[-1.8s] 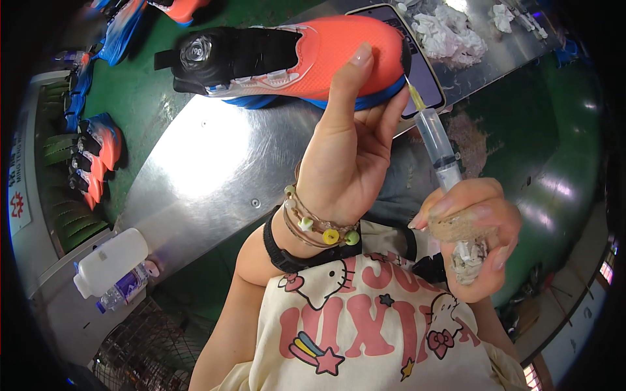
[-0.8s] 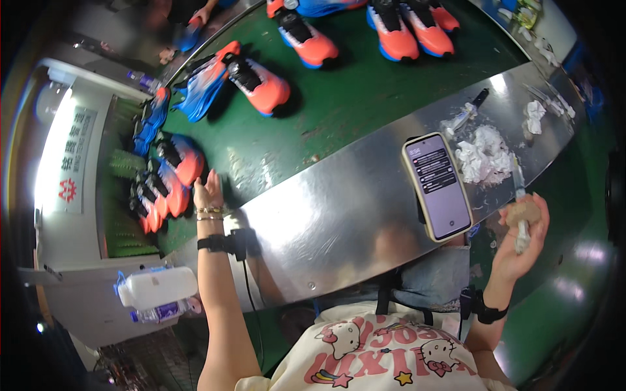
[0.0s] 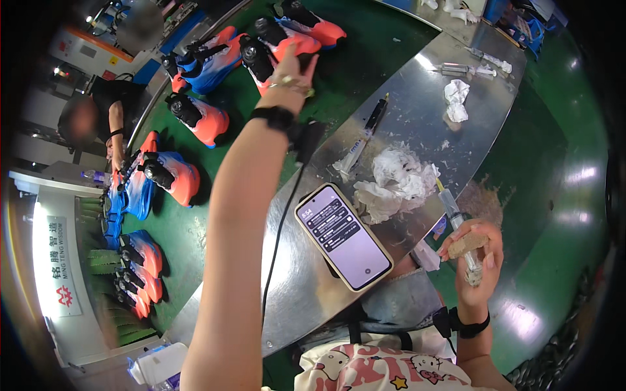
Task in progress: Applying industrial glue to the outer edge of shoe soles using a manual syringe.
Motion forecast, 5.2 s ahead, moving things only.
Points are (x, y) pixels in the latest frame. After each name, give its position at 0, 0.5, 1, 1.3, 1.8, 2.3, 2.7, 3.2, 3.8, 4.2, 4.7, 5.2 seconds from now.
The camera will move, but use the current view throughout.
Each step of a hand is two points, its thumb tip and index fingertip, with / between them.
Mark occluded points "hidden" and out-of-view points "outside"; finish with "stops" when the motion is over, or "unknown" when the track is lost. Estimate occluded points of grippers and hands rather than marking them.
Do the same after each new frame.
glue syringe with tan pad: (458, 225) (439, 222) (405, 312) (356, 389) (354, 357) (335, 327) (330, 322) (349, 326) (342, 315) (334, 313) (337, 323) (370, 345)
coral and blue sneaker: (289, 41) (267, 321) outside outside (247, 357) (234, 349) (247, 327) (253, 303) (264, 285) (274, 297) (291, 315) (298, 321)
left hand: (291, 43)/(298, 47) (253, 374)/(252, 355) (234, 353)/(196, 317) (280, 354)/(241, 320) (274, 367)/(234, 298) (212, 312)/(197, 259) (185, 283)/(185, 239) (171, 248)/(182, 226) (190, 261)/(201, 256) (230, 335)/(241, 331) (295, 358)/(300, 337) (322, 351)/(339, 318)
right hand: (489, 254)/(473, 225) (464, 224)/(445, 200) (501, 364)/(446, 297) outside outside/(400, 390) (411, 330)/(370, 342) (401, 307)/(355, 326) (401, 314)/(369, 330) (378, 310)/(347, 313) (364, 304)/(335, 307) (371, 313)/(342, 313) (420, 349)/(388, 344)

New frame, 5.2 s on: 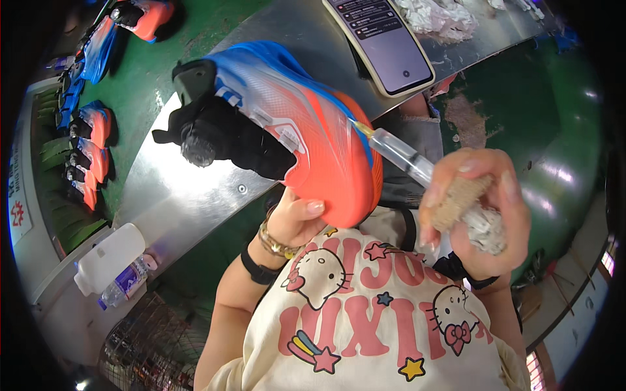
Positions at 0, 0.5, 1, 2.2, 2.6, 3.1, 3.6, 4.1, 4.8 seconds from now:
glue syringe with tan pad: (423, 170) (488, 160) (492, 153) (545, 130) (520, 74) (493, 56) (505, 62) (503, 66) (544, 156)
coral and blue sneaker: (289, 132) (325, 90) (329, 71) (216, 64) (101, 106) stops
coral and blue sneaker: (145, 17) (145, 17) (145, 17) (145, 17) (145, 17) (145, 17) (161, 31) (241, 166) (382, 40)
left hand: (312, 208)/(336, 161) (386, 134)/(398, 98) (400, 93)/(405, 62) (261, 100)/(291, 79) (103, 121)/(116, 111) (144, 48)/(172, 42) (145, 84)/(161, 67) (176, 205)/(169, 185) (442, 94)/outside
right hand: (510, 179)/(458, 166) (565, 206)/(537, 177) (555, 231)/(533, 177) (577, 223)/(572, 151) (562, 130)/(543, 82) (522, 70)/(505, 45) (536, 77)/(513, 58) (533, 66)/(507, 49) unknown

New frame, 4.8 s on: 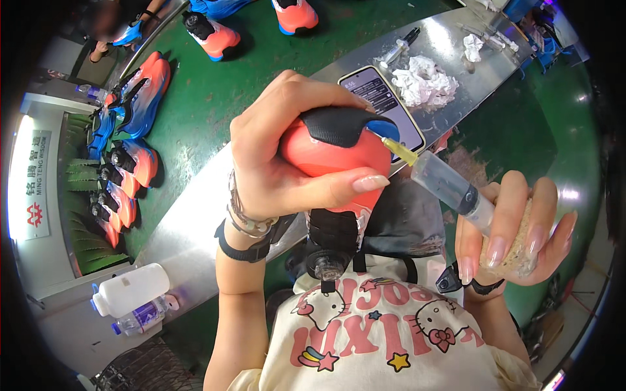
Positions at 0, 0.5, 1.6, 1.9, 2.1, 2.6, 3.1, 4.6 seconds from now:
glue syringe with tan pad: (462, 197) (446, 177) (389, 195) (393, 198) (394, 194) (390, 162) (384, 169) (477, 175)
coral and blue sneaker: (337, 171) (338, 134) (289, 147) (275, 155) (268, 159) (274, 154) (301, 187) (371, 131)
left hand: (378, 183)/(339, 94) (367, 163)/(324, 71) (217, 69)/(229, 58) (193, 79)/(203, 68) (188, 90)/(187, 79) (199, 148)/(211, 153) (264, 247)/(279, 238) (417, 156)/(416, 131)
right hand: (574, 214)/(532, 242) (546, 178)/(510, 223) (443, 184)/(411, 216) (443, 187)/(413, 217) (442, 185)/(412, 215) (425, 149)/(391, 174) (421, 150)/(388, 175) (546, 191)/(496, 199)

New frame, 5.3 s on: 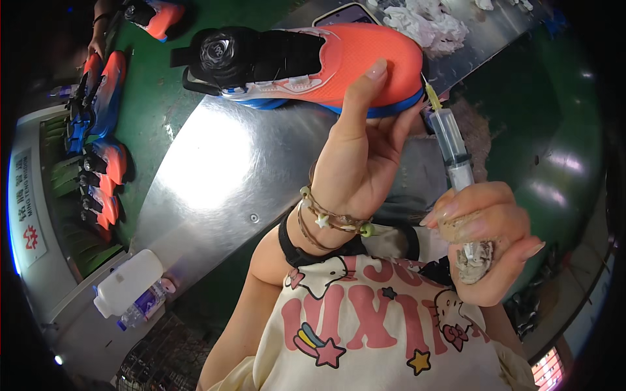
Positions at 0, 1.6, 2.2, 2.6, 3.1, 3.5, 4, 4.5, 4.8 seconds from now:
glue syringe with tan pad: (457, 164) (487, 65) (493, 57) (473, 63) (475, 104) (448, 213) (463, 161) (427, 140) (386, 138)
coral and blue sneaker: (308, 68) (111, 143) stops
coral and blue sneaker: hidden outside outside (236, 174) (227, 205) (258, 173) (278, 142) (260, 119) (245, 112)
left hand: (375, 70)/(393, 71) (162, 22)/(181, 9) outside (221, 254)/(228, 232) (169, 206)/(137, 176) (294, 176)/(218, 79) (327, 171)/(273, 22) (294, 145)/(229, 9) (221, 91)/(157, 17)
right hand: (547, 249)/(464, 224) (529, 95)/(505, 75) (527, 90)/(491, 67) (496, 68)/(472, 50) (576, 144)/(521, 108) unknown

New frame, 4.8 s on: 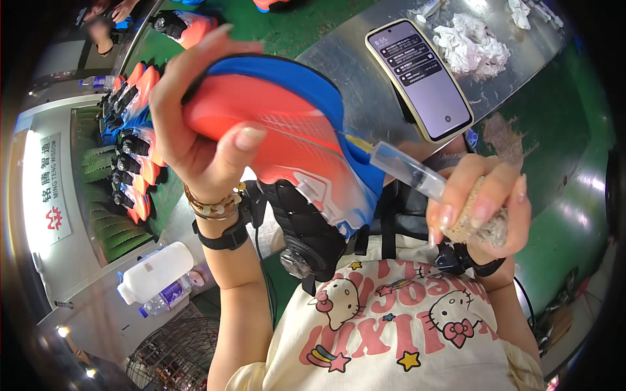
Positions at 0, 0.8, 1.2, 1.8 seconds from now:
glue syringe with tan pad: (425, 182) (413, 199) (421, 193) (395, 177)
coral and blue sneaker: (291, 147) (281, 152) (283, 152) (295, 172)
left hand: (269, 130)/(196, 44) (183, 92)/(138, 78) (200, 90)/(152, 87) (246, 235)/(236, 219)
right hand: (529, 179)/(480, 220) (482, 187)/(438, 217) (477, 185)/(435, 208) (444, 165)/(400, 181)

